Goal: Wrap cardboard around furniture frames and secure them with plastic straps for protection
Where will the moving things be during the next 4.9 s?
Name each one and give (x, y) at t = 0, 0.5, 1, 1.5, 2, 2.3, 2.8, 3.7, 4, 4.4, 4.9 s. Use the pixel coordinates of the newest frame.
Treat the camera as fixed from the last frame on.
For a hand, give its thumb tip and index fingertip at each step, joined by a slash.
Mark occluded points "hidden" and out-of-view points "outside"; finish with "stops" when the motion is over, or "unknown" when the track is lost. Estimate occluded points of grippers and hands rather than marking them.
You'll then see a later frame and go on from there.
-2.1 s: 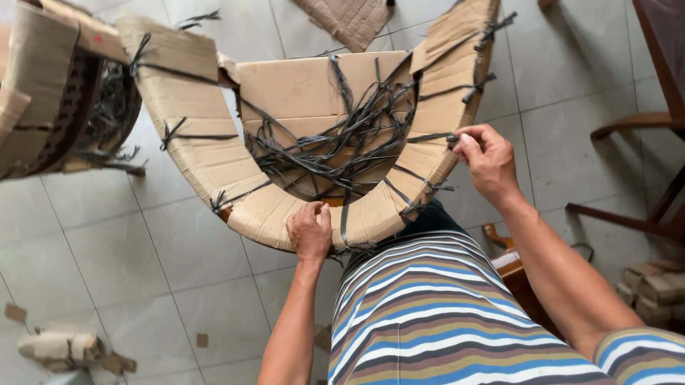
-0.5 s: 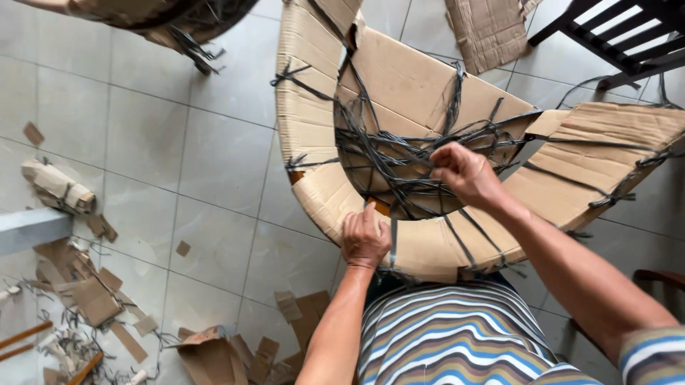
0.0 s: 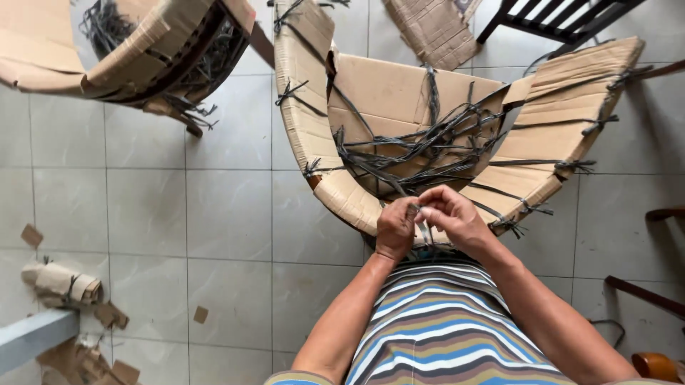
black plastic strap: (421, 217) (407, 211) (399, 168) (401, 167) (430, 155) (428, 155) (352, 187) (316, 184) (321, 162) (273, 136) (262, 110)
left hand: (417, 200)/(422, 199) (386, 182)/(405, 190) (289, 181)/(308, 180) (265, 202)/(281, 204) (255, 194)/(267, 200) (234, 172)/(248, 180) (195, 171)/(211, 171) (267, 155)/(265, 175) (270, 144)/(273, 154) (225, 111)/(221, 119) (217, 87)/(213, 103)
right hand: (421, 212)/(419, 196) (406, 197)/(397, 186) (451, 157)/(450, 170) (506, 128)/(505, 143) (571, 101)/(572, 121) (621, 108)/(612, 139) (484, 169)/(495, 163) (340, 192)/(338, 197) (349, 171)/(348, 172) (304, 151)/(306, 154) (297, 124)/(298, 129)

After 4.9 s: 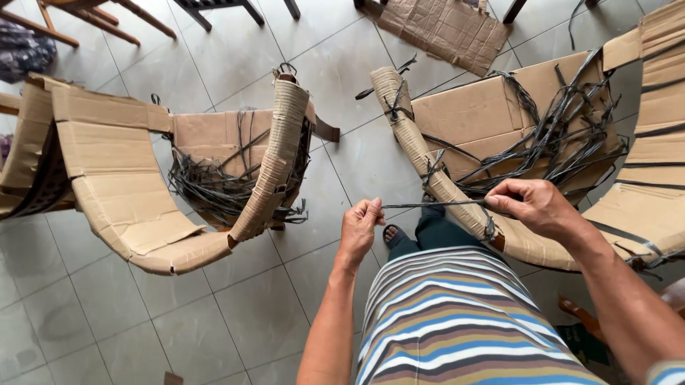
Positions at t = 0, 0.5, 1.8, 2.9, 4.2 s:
black plastic strap: (439, 203) (527, 109) (400, 143) (415, 150) (403, 145)
left hand: (379, 200)/(381, 216) (374, 178)/(380, 185) (369, 145)/(374, 150) (418, 149)/(422, 153) (400, 133)/(403, 148)
right hand: (489, 202)/(486, 205) (546, 113)/(547, 116) (466, 133)/(462, 145) (416, 141)/(421, 145) (403, 145)/(409, 140)

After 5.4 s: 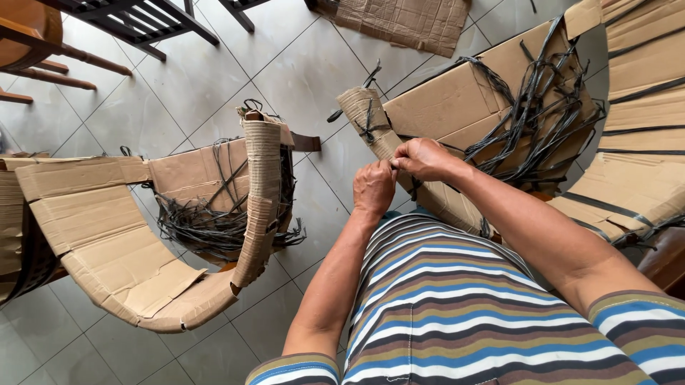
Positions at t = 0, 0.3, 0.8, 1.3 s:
left hand: (395, 172)/(386, 173) (387, 168)/(383, 173) (381, 175)/(380, 179) (396, 159)/(397, 153)
right hand: (396, 163)/(395, 171) (390, 159)/(394, 161) (418, 151)/(420, 153) (401, 155)/(406, 156)

